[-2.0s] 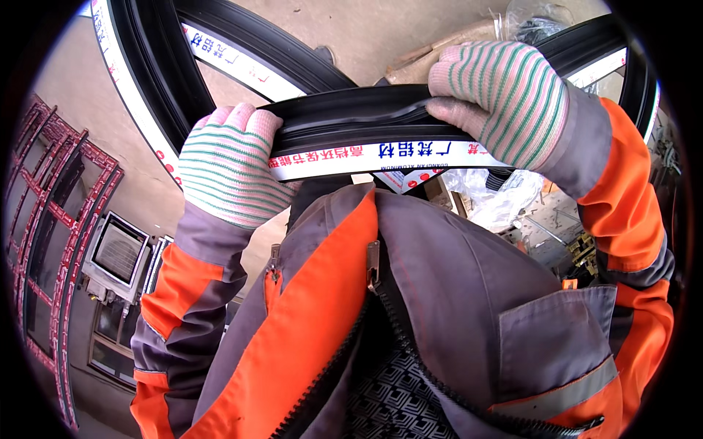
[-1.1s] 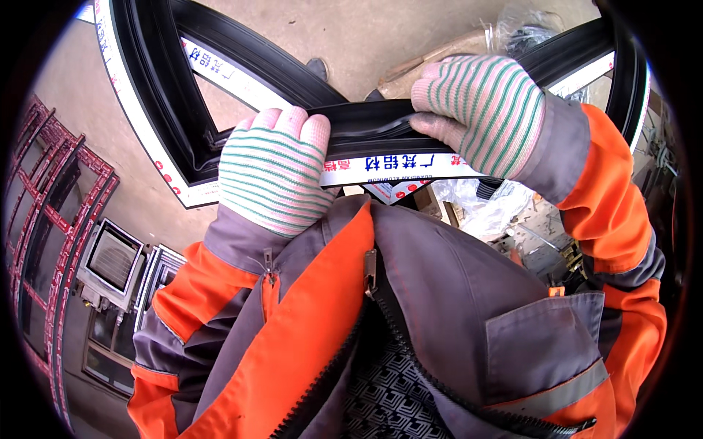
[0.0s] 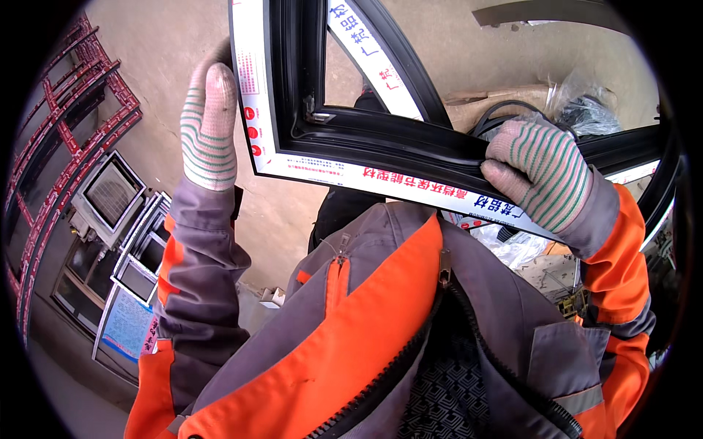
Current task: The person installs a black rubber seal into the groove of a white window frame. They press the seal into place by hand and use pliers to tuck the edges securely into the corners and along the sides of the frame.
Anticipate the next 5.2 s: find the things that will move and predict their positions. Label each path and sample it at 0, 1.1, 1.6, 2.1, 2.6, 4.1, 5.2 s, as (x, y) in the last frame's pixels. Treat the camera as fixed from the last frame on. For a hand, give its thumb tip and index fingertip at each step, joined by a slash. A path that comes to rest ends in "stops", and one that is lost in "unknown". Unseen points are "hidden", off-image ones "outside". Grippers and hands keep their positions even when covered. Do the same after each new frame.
white and black window frame: (406, 176) (378, 152) (389, 175) (423, 182) (472, 185) (453, 127) (446, 100)
black rubber seal strip: (406, 151) (395, 166) (398, 164) (404, 152) (438, 143) (488, 96) (469, 123)
left hand: (229, 71)/(233, 47) (236, 68)/(294, 58) (258, 78)/(283, 74) (310, 71)/(288, 55) (296, 91)/(277, 72) (295, 44)/(323, 2) (336, 44)/outside
right hand: (494, 170)/(501, 163) (477, 176)/(483, 164) (478, 171)/(486, 162) (466, 156)/(467, 140) (495, 160)/(502, 140) (503, 204)/(522, 193) (490, 209)/(505, 193)

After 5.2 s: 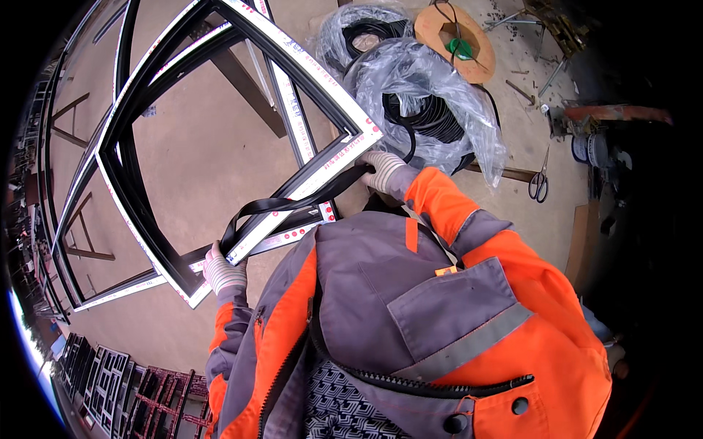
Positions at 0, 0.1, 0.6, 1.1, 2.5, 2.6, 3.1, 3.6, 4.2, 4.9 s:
white and black window frame: (291, 206) (297, 195) (293, 204) (281, 212) (266, 229) (265, 233) (263, 233) (270, 224) (284, 217) (255, 237)
black rubber seal strip: (291, 203) (296, 205) (295, 212) (273, 164) (265, 174) (264, 179) (276, 197) (279, 197) (286, 194) (322, 159)
left hand: (246, 259)/(215, 242) (245, 259)/(216, 241) (245, 262)/(219, 242) (246, 258)/(221, 242) (247, 254)/(228, 243) (248, 253)/(230, 243) (247, 251)/(233, 244) (245, 255)/(228, 245) (248, 257)/(230, 246) (325, 197)/(301, 171)
right hand: (365, 179)/(358, 163) (375, 179)/(368, 165) (372, 163)/(373, 152) (362, 94)/(350, 87) (335, 96)/(322, 84) (336, 97)/(323, 83) (345, 121)/(330, 117) (348, 125)/(339, 118) (361, 139)/(353, 128) (356, 141)/(351, 131)

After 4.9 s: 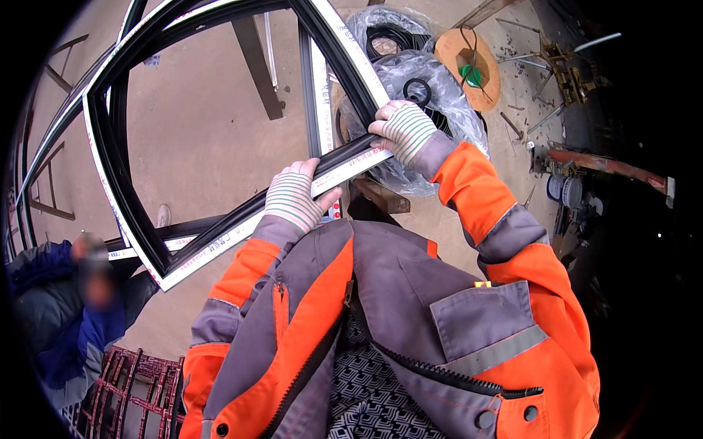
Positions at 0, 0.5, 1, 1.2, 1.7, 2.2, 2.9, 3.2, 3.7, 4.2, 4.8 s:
white and black window frame: (253, 223) (260, 216) (280, 207) (288, 201) (294, 194) (342, 69) (290, 194) (287, 204) (272, 212) (254, 211) (251, 219)
black rubber seal strip: (341, 154) (365, 141) (370, 138) (376, 132) (379, 129) (368, 118) (362, 123) (373, 125) (377, 121) (372, 119) (370, 129)
dark-handled scissors: (523, 209) (523, 209) (523, 209) (523, 209) (523, 209) (523, 209) (517, 214) (505, 195) (418, 176) (399, 177) (394, 169)
left hand: (335, 194)/(314, 161) (350, 159)/(340, 146) (357, 153)/(347, 140) (371, 146)/(361, 133) (376, 142)/(362, 129) (356, 141)/(345, 130) (359, 143)/(345, 133) (368, 144)/(354, 130) (375, 138)/(360, 131) (375, 133)/(355, 123) (375, 140)/(359, 134)
right hand: (379, 144)/(376, 133) (400, 115)/(396, 104) (396, 118)/(391, 112) (397, 121)/(392, 110) (399, 121)/(394, 108) (488, 177)/(500, 169) (512, 210)/(510, 224) (493, 197)/(496, 199) (411, 187)/(417, 191) (399, 181)/(394, 188) (397, 165)/(388, 171)

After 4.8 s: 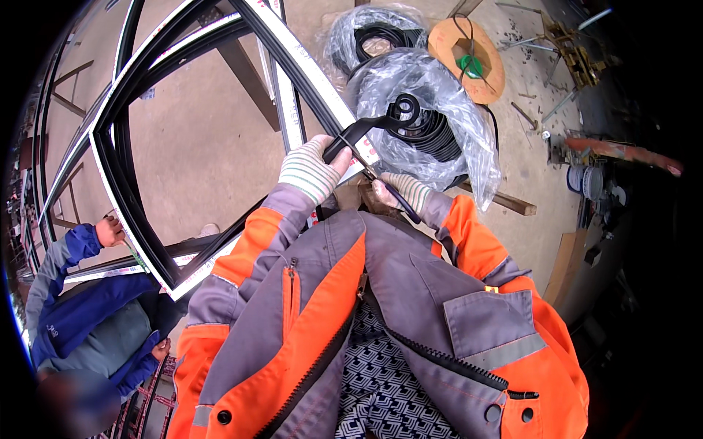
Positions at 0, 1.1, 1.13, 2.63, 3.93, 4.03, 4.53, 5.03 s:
white and black window frame: (233, 239) (237, 240) (236, 242) (233, 248) (248, 234) (250, 231) (248, 234) (265, 218)
black rubber seal strip: (341, 143) (337, 146) (336, 147) (330, 152) (320, 156) (321, 156) (315, 160) (314, 169)
dark-handled scissors: (377, 179) (375, 177) (374, 176) (372, 181) (390, 179) (393, 177) (459, 179) (411, 135)
left hand: (345, 154)/(331, 149) (338, 158)/(329, 155) (339, 158)/(329, 155) (332, 160)/(324, 158) (330, 161)/(318, 147) (330, 160)/(317, 146) (316, 168)/(305, 160) (315, 179)/(308, 167)
right hand: (381, 174)/(372, 181) (364, 190)/(372, 191) (364, 191)/(372, 191) (368, 194)/(369, 196) (371, 190)/(377, 191) (374, 185)/(379, 189) (444, 182)/(449, 188) (399, 141)/(405, 145)

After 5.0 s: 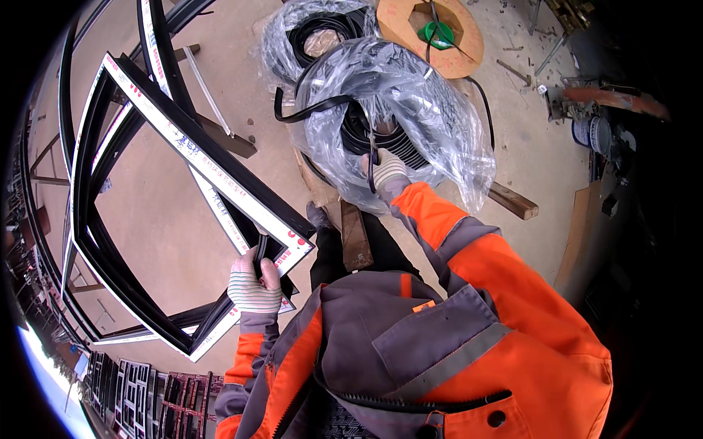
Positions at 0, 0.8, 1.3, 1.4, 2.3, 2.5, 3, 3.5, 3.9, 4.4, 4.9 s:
white and black window frame: (228, 318) (215, 289) (217, 291) (216, 295) (224, 308) (221, 306) (220, 299) (229, 311) (231, 314) (211, 330) (236, 308)
black rubber seal strip: (261, 250) (219, 279) (219, 279) (219, 283) (266, 263) (268, 262) (263, 267) (269, 259) (271, 246) (285, 236) (237, 289)
dark-handled scissors: (372, 156) (304, 117) (331, 98) (354, 99) (385, 76) (411, 88) (445, 133) (435, 117) (356, 142) (329, 150) (343, 154)
loose end of black rubber seal coil: (305, 112) (293, 111) (287, 110) (290, 127) (396, 133) (393, 127) stops
left hand: (265, 261)/(255, 249) (276, 277)/(261, 256) (275, 274)/(260, 255) (275, 273)/(259, 255) (271, 270)/(258, 253) (269, 269)/(257, 251) (270, 273)/(255, 255) (268, 268)/(260, 252) (272, 258)/(263, 244) (275, 250)/(278, 234) (288, 245)/(286, 226)
right hand: (363, 158)/(373, 159) (292, 112)/(298, 115) (314, 97)/(321, 101) (335, 96)/(341, 101) (386, 88)/(395, 82) (410, 102)/(422, 99) (442, 144)/(454, 141) (423, 124)/(432, 125) (336, 159)/(346, 155) (301, 162)/(316, 155) (318, 144)/(335, 143)

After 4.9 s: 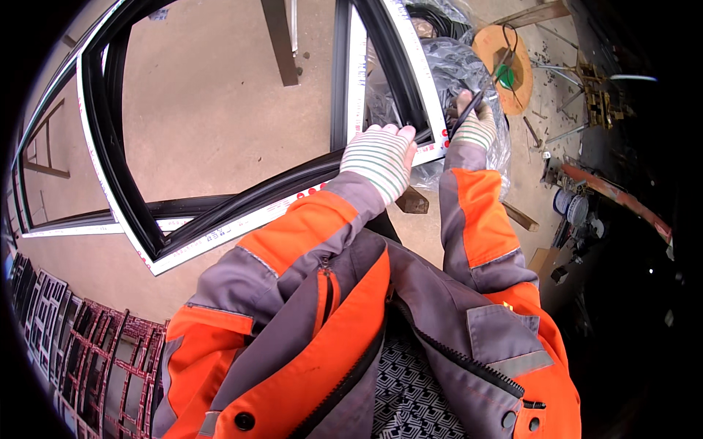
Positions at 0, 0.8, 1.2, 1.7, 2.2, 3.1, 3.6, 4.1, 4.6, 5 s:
white and black window frame: (280, 203) (269, 209) (262, 208) (261, 215) (250, 234) (243, 240) (241, 244) stops
black rubber seal strip: (297, 179) (298, 177) (283, 179) (402, 131) (405, 132) (408, 134) (409, 137) (411, 138) stops
dark-handled scissors: (470, 108) (470, 92) (466, 105) (442, 171) (425, 167) (429, 167) (431, 169) (441, 174) stops
left hand: (411, 147)/(406, 132) (413, 143)/(403, 128) (401, 138)/(394, 125) (399, 139)/(394, 132) (398, 139)/(390, 132) (405, 138)/(399, 123) (405, 141)/(397, 128) (408, 145)/(397, 128) (407, 146)/(393, 128) (412, 151)/(398, 130)
right hand: (459, 89)/(465, 97) (453, 86)/(455, 94) (448, 100)/(451, 104) (436, 171)/(433, 174) (422, 182)/(411, 178) (431, 180)/(411, 177) (432, 176)/(409, 167) (441, 192)/(416, 179) (438, 191)/(422, 186) (434, 191)/(418, 181)

